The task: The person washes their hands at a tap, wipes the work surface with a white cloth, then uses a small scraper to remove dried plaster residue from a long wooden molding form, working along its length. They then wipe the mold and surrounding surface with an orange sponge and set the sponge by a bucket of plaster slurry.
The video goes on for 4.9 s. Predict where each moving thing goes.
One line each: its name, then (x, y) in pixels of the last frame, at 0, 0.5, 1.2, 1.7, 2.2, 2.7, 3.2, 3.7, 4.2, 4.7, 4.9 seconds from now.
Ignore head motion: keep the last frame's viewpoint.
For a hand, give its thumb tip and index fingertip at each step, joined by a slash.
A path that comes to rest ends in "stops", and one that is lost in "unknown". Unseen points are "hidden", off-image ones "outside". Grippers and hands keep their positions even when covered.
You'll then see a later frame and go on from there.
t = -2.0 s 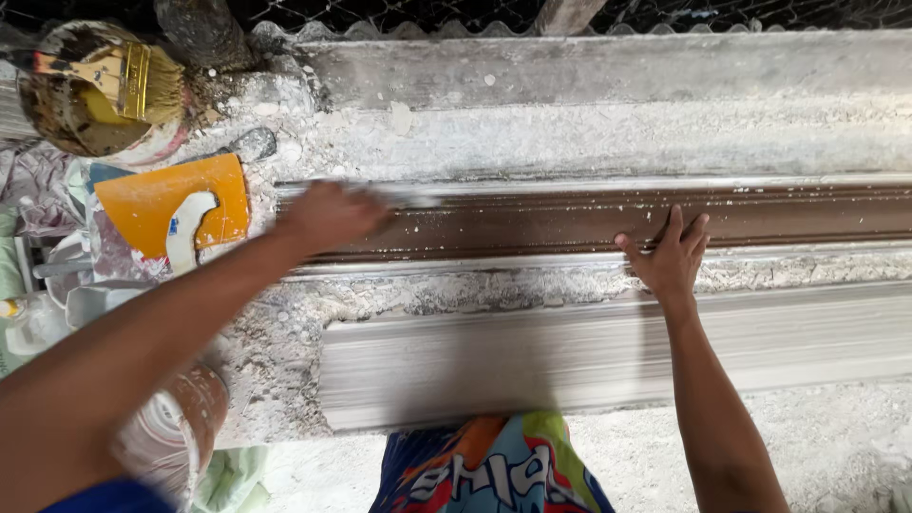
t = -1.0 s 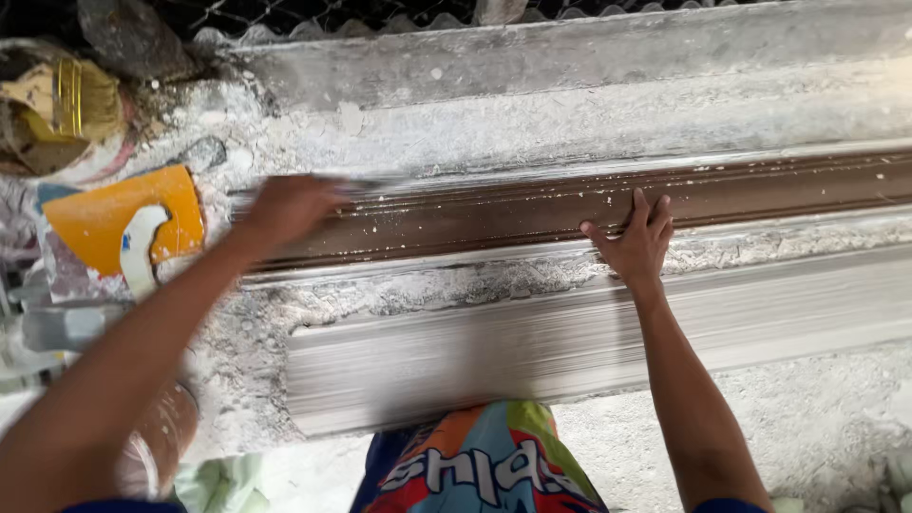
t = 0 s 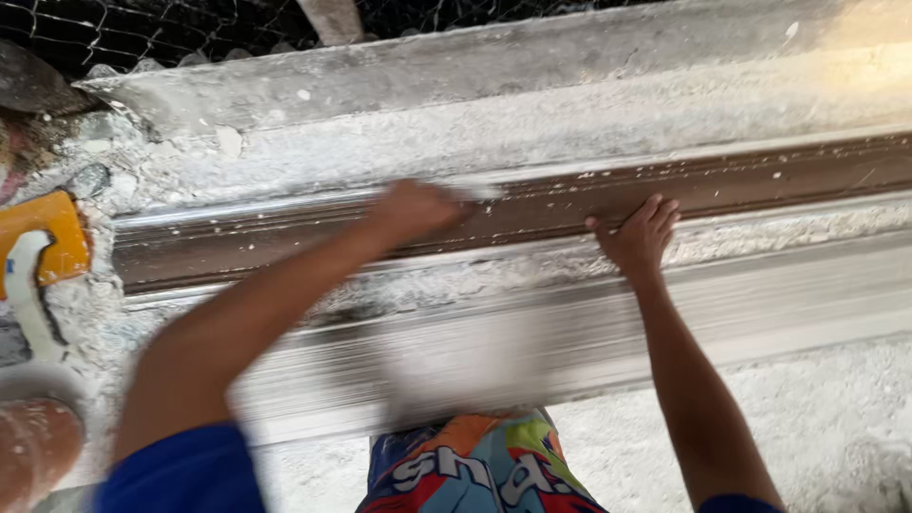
small metal scraper: (467, 197) (366, 182) (388, 177) (541, 172) (652, 160) (612, 154) (514, 186) (711, 163) (745, 155) (673, 152) (788, 136)
left hand: (454, 215)/(461, 202) (367, 193)/(369, 170) (385, 186)/(382, 182) (522, 181)/(546, 169) (650, 164)/(653, 153) (609, 164)/(610, 149) (481, 210)/(493, 188) (682, 171)/(678, 167) (721, 158)/(713, 157) (668, 157)/(644, 176) (775, 138)/(758, 147)
right hand: (588, 221)/(664, 192) (614, 217)/(688, 187) (621, 216)/(698, 188) (623, 220)/(700, 190) (623, 219)/(697, 188) (609, 216)/(678, 190) (755, 197)/(824, 168) (757, 201)/(826, 174) (758, 196)/(829, 167) (755, 194)/(829, 164) (766, 192)/(834, 162)

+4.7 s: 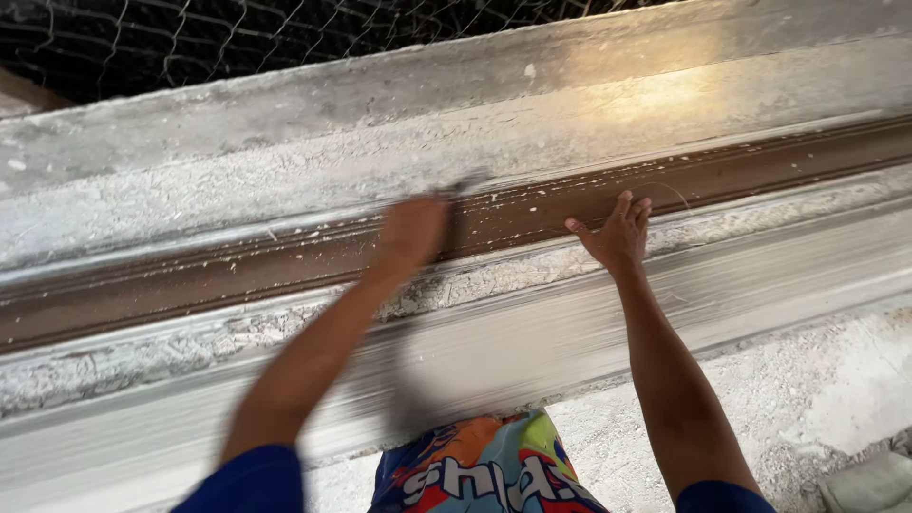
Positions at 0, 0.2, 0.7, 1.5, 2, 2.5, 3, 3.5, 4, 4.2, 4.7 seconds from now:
small metal scraper: (453, 191) (561, 169) (493, 170) (616, 177) (476, 194) (490, 189) (746, 151) (541, 167) (626, 147) (581, 157) (636, 153)
left hand: (445, 197)/(434, 216) (547, 172)/(542, 180) (493, 179)/(477, 181) (582, 198)/(609, 184) (463, 208)/(460, 191) (475, 201)/(467, 195) (725, 163)/(717, 168) (535, 175)/(522, 169) (629, 156)/(614, 139) (584, 165)/(562, 153) (639, 153)/(611, 157)
right hand: (565, 222)/(631, 189) (570, 220)/(633, 187) (558, 222)/(608, 193) (665, 208)/(721, 171) (674, 208)/(732, 178) (691, 207)/(737, 174) (692, 220)/(735, 178) (700, 219)/(721, 177) (782, 183)/(796, 154) (787, 189)/(840, 143) (792, 194)/(837, 149)

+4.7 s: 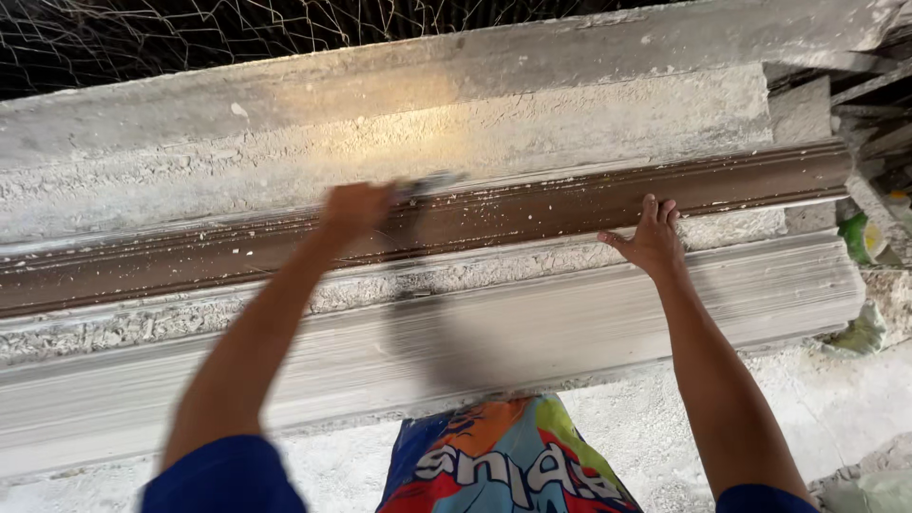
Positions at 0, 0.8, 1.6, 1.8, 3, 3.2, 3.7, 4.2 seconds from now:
small metal scraper: (410, 188) (463, 190) (460, 196) (459, 195) (598, 174) (445, 189) (547, 175) (579, 170)
left hand: (402, 190)/(393, 191) (437, 224)/(461, 181) (419, 205)/(458, 190) (421, 204)/(458, 186) (575, 181)/(586, 179) (436, 202)/(427, 186) (534, 187)/(525, 180) (558, 185)/(545, 199)
right hand: (596, 238)/(654, 191) (597, 241)/(654, 196) (592, 236)/(650, 190) (589, 236)/(648, 191) (681, 219)/(743, 172) (679, 219)/(741, 171) (689, 216)/(750, 167) (686, 218)/(748, 169)

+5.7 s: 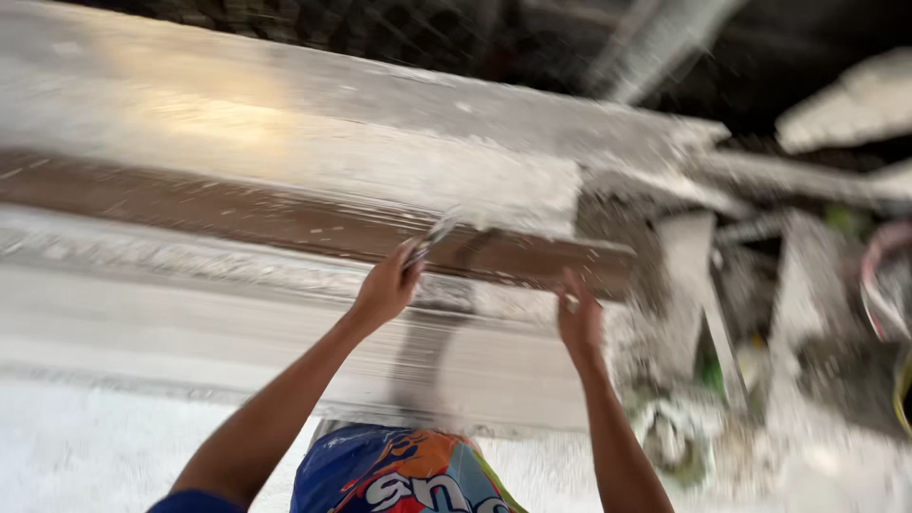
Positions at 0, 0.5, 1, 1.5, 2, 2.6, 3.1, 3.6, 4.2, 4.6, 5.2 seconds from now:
small metal scraper: (426, 241) (136, 345) outside outside outside outside outside outside outside outside outside
left hand: (419, 266)/(418, 240) (155, 373)/(146, 356) outside outside outside outside outside outside outside outside outside
right hand: (561, 291)/(568, 269) (264, 285)/(273, 284) outside outside outside outside outside outside outside outside outside

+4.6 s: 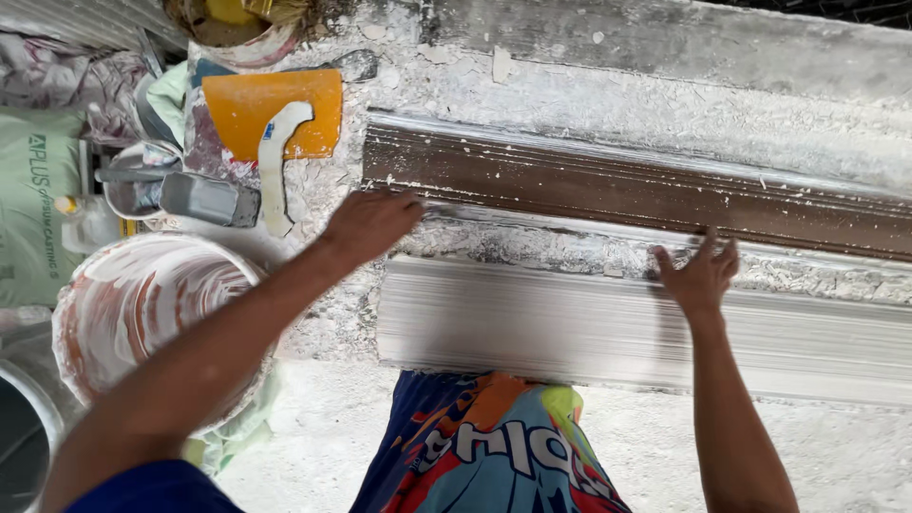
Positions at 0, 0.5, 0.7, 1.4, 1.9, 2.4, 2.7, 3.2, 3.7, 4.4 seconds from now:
small metal scraper: (425, 208) (518, 224) (532, 226) (580, 225) (469, 195) (468, 197) (592, 209) (547, 225) (521, 223) (545, 216)
left hand: (411, 220)/(412, 209) (481, 229)/(476, 228) (498, 229)/(498, 224) (560, 220)/(552, 228) (447, 206)/(441, 209) (448, 203)/(446, 193) (571, 216)/(558, 215) (530, 238)/(551, 226) (499, 227)/(522, 216) (534, 218)/(529, 209)
right hand: (654, 253)/(710, 228) (675, 251)/(721, 229) (676, 253)/(722, 237) (683, 249)/(734, 233) (690, 238)/(735, 220) (727, 261)/(763, 256) (732, 250)/(748, 255) (749, 246)/(817, 240) (747, 260)/(819, 261) (788, 266)/(805, 258)

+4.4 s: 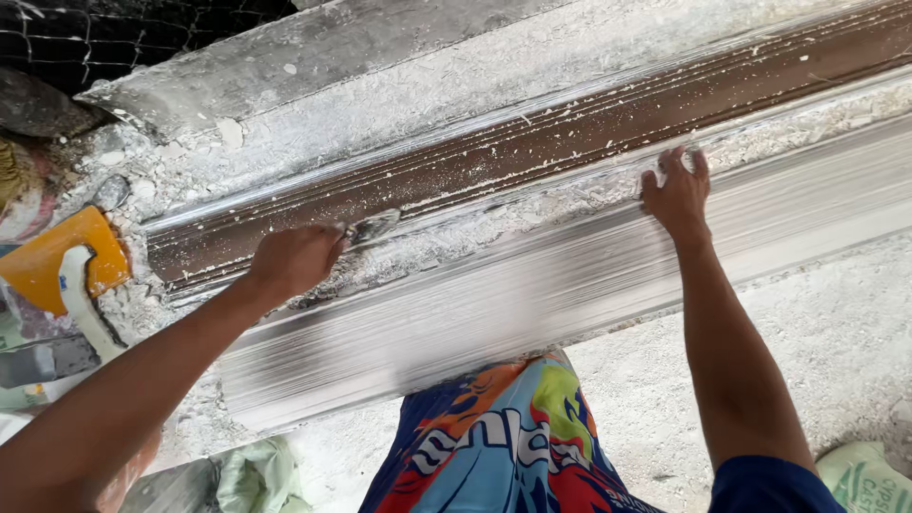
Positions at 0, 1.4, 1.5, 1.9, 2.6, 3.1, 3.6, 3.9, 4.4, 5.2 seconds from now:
small metal scraper: (359, 232) (457, 208) (423, 215) (739, 122) (568, 179) (457, 210) (786, 107) (595, 155) (866, 75) outside
left hand: (344, 240)/(344, 232) (432, 224)/(455, 205) (384, 233)/(413, 214) (712, 136)/(707, 142) (562, 187)/(549, 174) (434, 227)/(461, 199) (765, 122)/(753, 128) (593, 163)/(578, 167) (841, 100)/(840, 82) (906, 85)/(903, 81)
right hand: (638, 166)/(657, 149) (699, 164)/(706, 137) (718, 158)/(724, 134) (774, 132)/(787, 107) (785, 129)/(791, 105) (798, 117)/(793, 99) (821, 131)/(815, 108) (814, 131)/(816, 105) (849, 124)/(845, 94) outside

